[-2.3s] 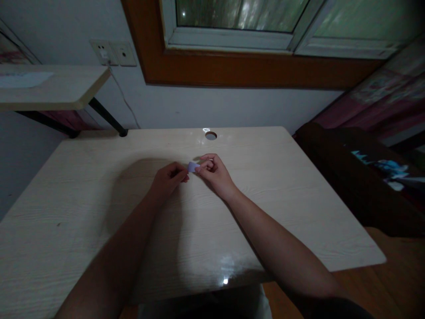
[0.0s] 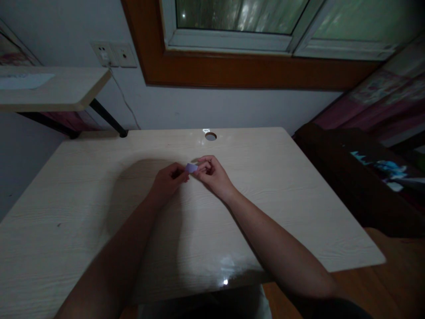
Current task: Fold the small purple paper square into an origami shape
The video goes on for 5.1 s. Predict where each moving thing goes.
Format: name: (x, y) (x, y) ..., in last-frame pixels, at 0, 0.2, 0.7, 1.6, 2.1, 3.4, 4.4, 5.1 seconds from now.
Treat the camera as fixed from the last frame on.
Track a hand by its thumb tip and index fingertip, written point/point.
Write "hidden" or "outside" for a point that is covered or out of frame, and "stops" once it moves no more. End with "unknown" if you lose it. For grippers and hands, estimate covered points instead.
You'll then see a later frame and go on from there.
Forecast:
right hand: (195, 174)/(199, 162) (193, 175)/(198, 164) (194, 175)/(200, 165) (194, 173)/(200, 164) (198, 170)/(204, 162) (196, 171)/(201, 159) (195, 171)/(196, 171) (197, 169)/(196, 166)

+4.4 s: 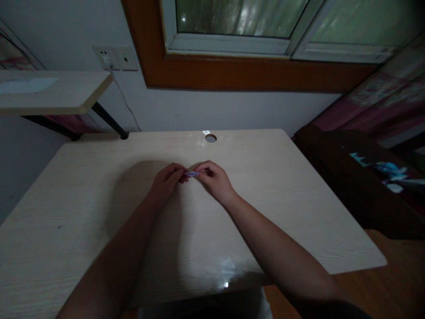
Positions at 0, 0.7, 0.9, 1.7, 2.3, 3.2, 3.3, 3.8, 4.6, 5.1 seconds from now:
left hand: (185, 171)/(187, 173) (187, 171)/(184, 169) (187, 171)/(185, 170) (191, 176)/(189, 171) (192, 180)/(192, 170) (188, 172)/(189, 174) (189, 173)/(189, 174) (192, 177)/(191, 182) (187, 178)/(191, 174) (193, 181)/(194, 177)
right hand: (195, 173)/(196, 173) (197, 171)/(196, 168) (196, 172)/(197, 167) (196, 172)/(197, 170) (198, 170)/(198, 169) (196, 172)/(195, 171) (196, 172)/(196, 172) (196, 173)/(197, 169) (197, 173)/(203, 167) (197, 172)/(202, 169)

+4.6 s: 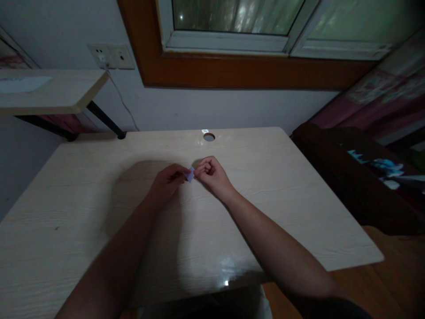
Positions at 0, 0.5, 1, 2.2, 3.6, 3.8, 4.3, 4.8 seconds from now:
right hand: (195, 173)/(201, 166) (195, 171)/(200, 168) (193, 175)/(191, 173) (193, 175)/(193, 170) (192, 176)/(196, 171) (191, 177)/(196, 171) (192, 174)/(195, 170) (193, 174)/(193, 173)

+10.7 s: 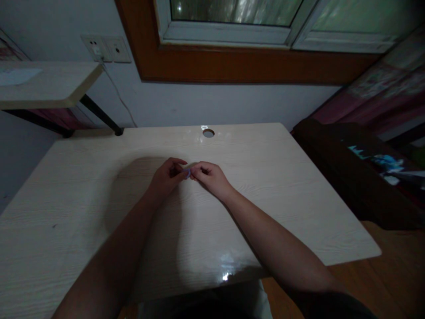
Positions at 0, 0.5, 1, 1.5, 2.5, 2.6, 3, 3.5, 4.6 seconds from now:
left hand: (189, 173)/(185, 164) (189, 173)/(185, 165) (189, 173)/(185, 165) (189, 174)/(185, 166) (192, 175)/(189, 175) (192, 174)/(190, 175) (189, 172)/(187, 172) (187, 171)/(184, 172) (180, 165)/(179, 167)

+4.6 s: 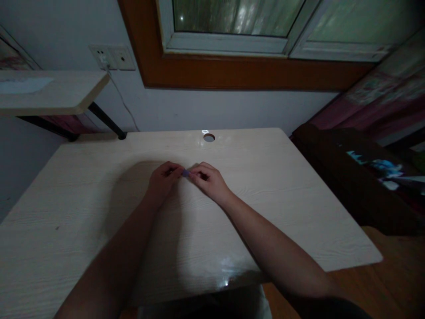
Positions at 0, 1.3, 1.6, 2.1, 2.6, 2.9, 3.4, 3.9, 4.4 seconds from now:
left hand: (182, 170)/(181, 171) (186, 176)/(183, 179) (185, 174)/(182, 177) (186, 176)/(184, 178) (180, 171)/(180, 174) (187, 176)/(185, 177) (187, 177)/(186, 180) (185, 176)/(183, 178) (186, 177)/(186, 181)

